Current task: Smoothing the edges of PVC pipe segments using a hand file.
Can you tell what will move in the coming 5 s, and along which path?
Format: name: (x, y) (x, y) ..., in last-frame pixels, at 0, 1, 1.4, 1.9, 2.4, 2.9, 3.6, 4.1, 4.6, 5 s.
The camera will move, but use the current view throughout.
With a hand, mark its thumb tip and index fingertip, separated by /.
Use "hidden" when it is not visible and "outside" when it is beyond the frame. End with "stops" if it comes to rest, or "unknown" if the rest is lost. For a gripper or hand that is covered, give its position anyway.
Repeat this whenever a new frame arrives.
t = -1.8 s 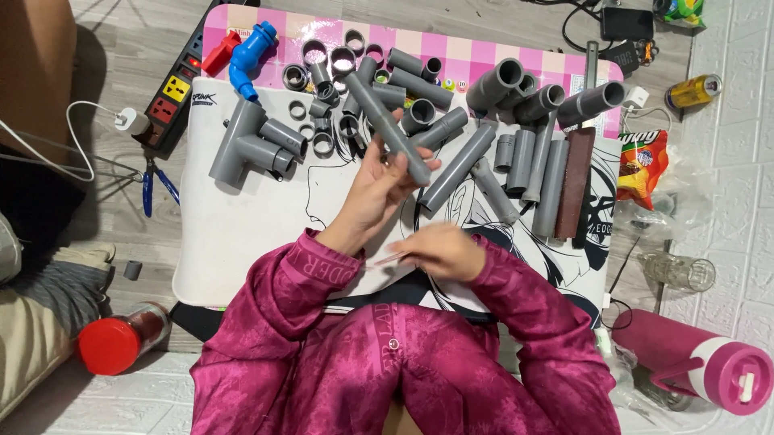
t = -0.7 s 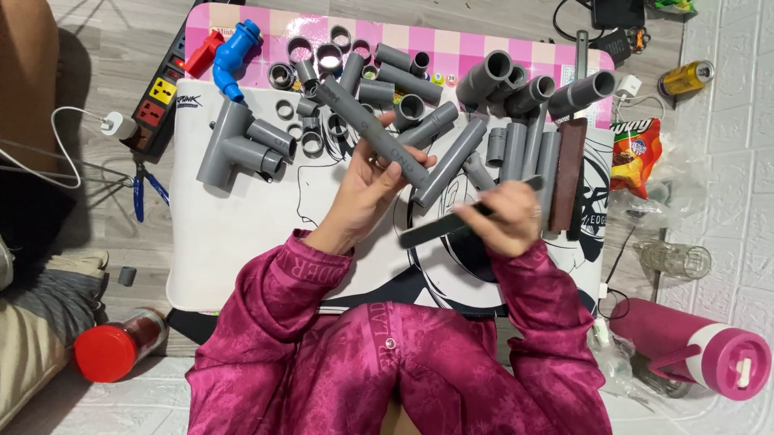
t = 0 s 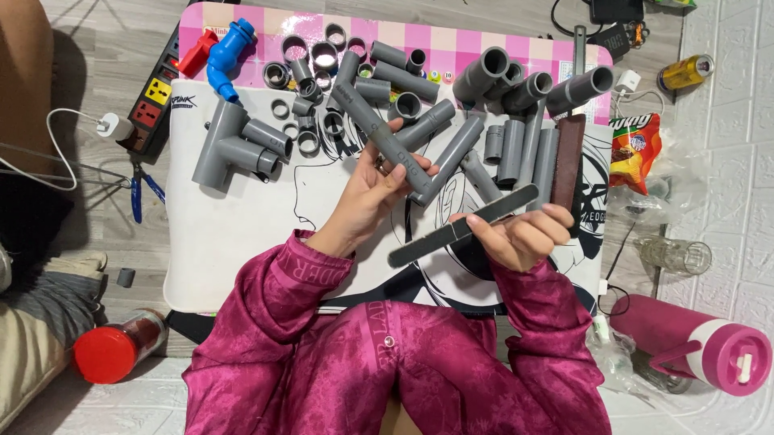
gray PVC pipe segment: (382, 138) (387, 145) (379, 137) (372, 129) (379, 137) (384, 146) (395, 151) stops
flat black hand file: (463, 226) (551, 201) (492, 198) (440, 226) (433, 206) (458, 192) (442, 200) (448, 196) (431, 204) (432, 207)
left hand: (399, 166)/(394, 121) (404, 169)/(400, 129) (391, 158)/(391, 122) (376, 148)/(384, 113) (387, 159)/(394, 120) (412, 177)/(414, 148) (421, 181)/(419, 154) stops
right hand: (469, 214)/(463, 218) (516, 203)/(510, 179) (473, 194)/(464, 187) (444, 225)/(425, 212) (440, 213)/(431, 200) (453, 193)/(456, 183) (440, 197)/(446, 192) (449, 193)/(457, 184) (432, 206)/(442, 198) (429, 208)/(440, 200)

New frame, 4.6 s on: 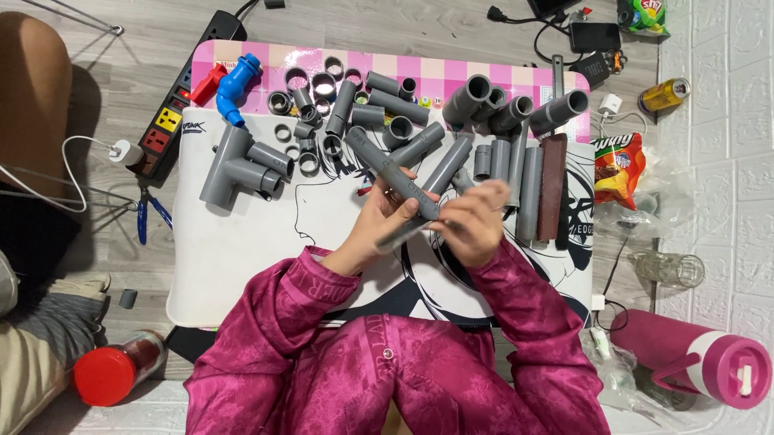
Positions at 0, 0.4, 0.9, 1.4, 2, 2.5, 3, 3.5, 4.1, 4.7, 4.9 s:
flat black hand file: (424, 219) (425, 222) (441, 216) (443, 212) (433, 218) (450, 204) (485, 217) (433, 221) (435, 223) (435, 233) (464, 214)
right hand: (425, 220)/(435, 213) (422, 222)/(433, 215) (440, 210)/(450, 206) (443, 207)/(453, 203) (432, 212)/(441, 208) (444, 207)/(450, 197) (491, 217)/(479, 209) (426, 221)/(438, 212) (437, 219)/(447, 210) (426, 240)/(438, 216) (455, 222)/(463, 198)

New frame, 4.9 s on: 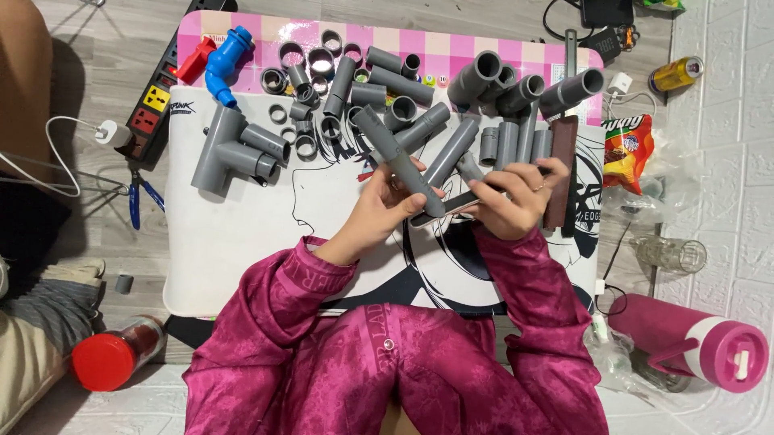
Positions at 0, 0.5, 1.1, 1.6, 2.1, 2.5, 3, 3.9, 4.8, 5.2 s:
flat black hand file: (469, 201) (460, 208) (482, 196) (460, 207) (480, 193) (479, 193) (462, 201) (448, 211) (454, 204) (453, 204)
right hand: (460, 209)/(468, 183) (445, 217)/(454, 194) (467, 205)/(476, 177) (441, 214)/(454, 192) (464, 200)/(473, 176) (464, 198)/(479, 173) (448, 205)/(463, 182) (438, 217)/(449, 196) (443, 209)/(454, 193) (446, 207)/(454, 191)

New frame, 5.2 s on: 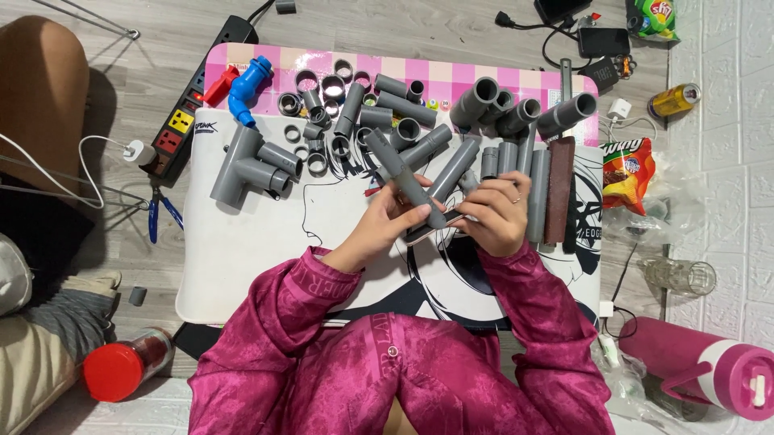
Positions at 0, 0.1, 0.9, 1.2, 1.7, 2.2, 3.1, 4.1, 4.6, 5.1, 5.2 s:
gray PVC pipe segment: (405, 178) (402, 177) (405, 175) (409, 180) (402, 174) (419, 178) (438, 180) (436, 183) stops
flat black hand file: (452, 217) (458, 214) (469, 206) (444, 222) (465, 215) (442, 239) (464, 232) stops
left hand: (429, 209)/(428, 180) (425, 206)/(427, 179) (427, 208)/(427, 184) (430, 211)/(430, 186) (426, 206)/(425, 182) (437, 211)/(419, 220) outside outside outside outside outside
right hand: (445, 219)/(453, 205) (452, 216)/(460, 202) (459, 212)/(467, 195) (438, 223)/(444, 208) (452, 220)/(459, 206) (423, 229)/(437, 217) (437, 215)/(456, 214) (436, 216)/(456, 214) (436, 217)/(454, 215) stops

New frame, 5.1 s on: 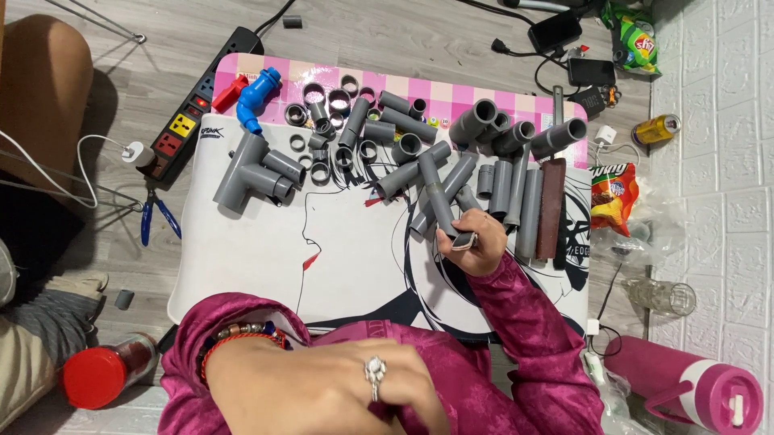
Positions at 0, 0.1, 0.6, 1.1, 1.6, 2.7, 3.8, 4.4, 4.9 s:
gray PVC pipe segment: (437, 195) (437, 196) (437, 193) (436, 194) (436, 194) (437, 196) (451, 181) (388, 179) (394, 180)
flat black hand file: (463, 239) (464, 240) (465, 240) (464, 240) (464, 240) (462, 242) (467, 240) (432, 241) (431, 227)
left hand: outside outside outside outside outside outside (463, 211)/(447, 228) (411, 210)/(411, 197) (420, 218)/(423, 198)
right hand: (440, 232)/(457, 227) (439, 232)/(458, 227) (440, 232)/(457, 227) (439, 233)/(457, 226) (439, 234)/(458, 227) (439, 229)/(455, 228) (446, 222)/(459, 225) (437, 240)/(423, 222) (435, 223)/(438, 218)

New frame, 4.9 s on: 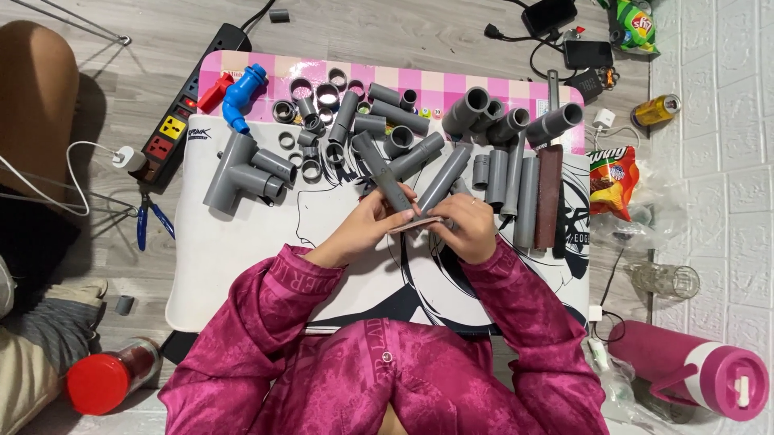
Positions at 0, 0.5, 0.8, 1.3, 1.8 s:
flat black hand file: (423, 222) (417, 243) (416, 234) (410, 248) (411, 245)
left hand: (412, 214)/(414, 193) (408, 218)/(408, 171) (408, 223)/(411, 179) (413, 224)/(413, 187) (415, 224)/(413, 195)
right hand: (426, 219)/(430, 214) (419, 241)/(419, 229) (423, 229)/(421, 221) (413, 248)/(419, 233) (411, 240)/(423, 225)

